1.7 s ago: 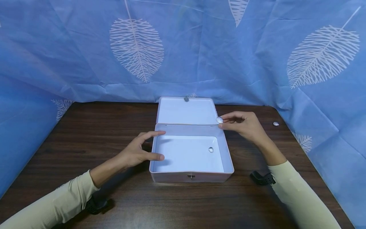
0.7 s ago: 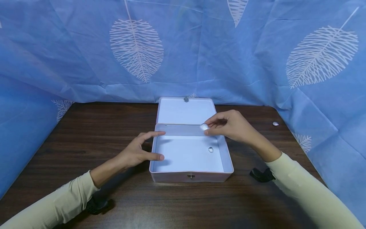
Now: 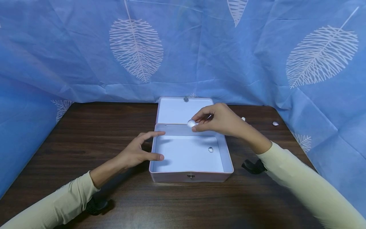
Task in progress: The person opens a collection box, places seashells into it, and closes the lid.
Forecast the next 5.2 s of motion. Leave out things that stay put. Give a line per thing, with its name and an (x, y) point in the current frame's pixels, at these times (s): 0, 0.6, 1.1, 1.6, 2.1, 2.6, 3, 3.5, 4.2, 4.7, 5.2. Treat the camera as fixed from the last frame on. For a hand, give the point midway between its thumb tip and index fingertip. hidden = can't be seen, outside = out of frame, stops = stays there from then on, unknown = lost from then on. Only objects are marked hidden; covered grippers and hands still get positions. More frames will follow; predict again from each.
round white seashell: (192, 123) (177, 144) stops
small white dark-edged seashell: hidden (249, 126) (249, 126) (249, 126) (249, 126) (249, 126) (249, 126) (249, 126) (247, 125) (242, 120) (230, 120)
right hand: (198, 127) (198, 126) (221, 124) (237, 119) (249, 120) (253, 124) (254, 127) (253, 127) (251, 126) (246, 120) (234, 121)

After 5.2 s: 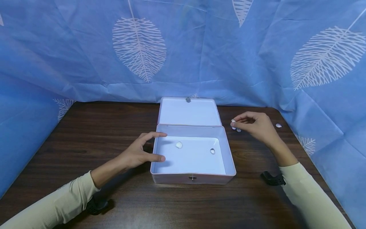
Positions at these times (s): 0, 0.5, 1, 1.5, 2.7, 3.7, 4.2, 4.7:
small white dark-edged seashell: (233, 121) (221, 124) (207, 128) (187, 153) stops
right hand: (237, 123) (224, 125) (210, 131) (206, 132) (230, 126) (245, 130) (243, 133) (242, 133)

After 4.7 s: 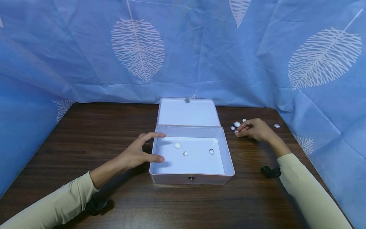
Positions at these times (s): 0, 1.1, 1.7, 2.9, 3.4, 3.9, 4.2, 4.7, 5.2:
small pinkish-white seashell: (236, 131) (236, 132) (236, 126) (222, 124) (212, 125) (202, 130) (199, 130) (183, 149) (183, 149)
right hand: (241, 133) (241, 134) (242, 127) (226, 125) (217, 128) (207, 132) (204, 132) (208, 133) (217, 131)

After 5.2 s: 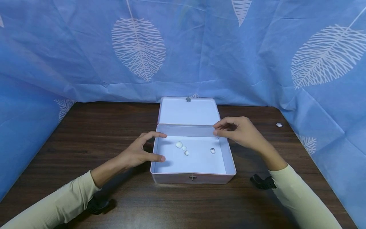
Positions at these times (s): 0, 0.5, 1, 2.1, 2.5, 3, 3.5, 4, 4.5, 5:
right hand: (218, 131) (226, 127) (236, 123) (240, 128) (239, 127) (238, 128) (238, 129) (239, 129) (239, 129) (236, 126)

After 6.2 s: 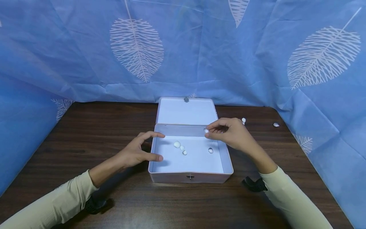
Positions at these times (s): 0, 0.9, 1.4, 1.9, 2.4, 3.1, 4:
small white seashell: (206, 131) (202, 160) stops
right hand: (211, 133) (204, 137) (212, 134) (222, 132) (232, 129) (245, 123) (245, 123)

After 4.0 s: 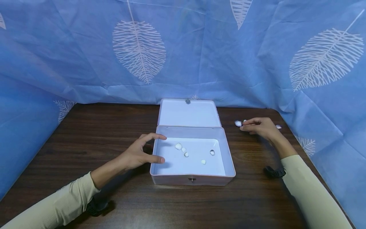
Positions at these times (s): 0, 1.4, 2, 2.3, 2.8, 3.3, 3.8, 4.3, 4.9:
large white seashell: (238, 123) (238, 121) (233, 119) (228, 121) (215, 129) (203, 134) (196, 145) stops
right hand: (246, 125) (243, 124) (238, 122) (233, 125) (220, 133) (209, 138) (206, 138) (213, 138) (224, 133)

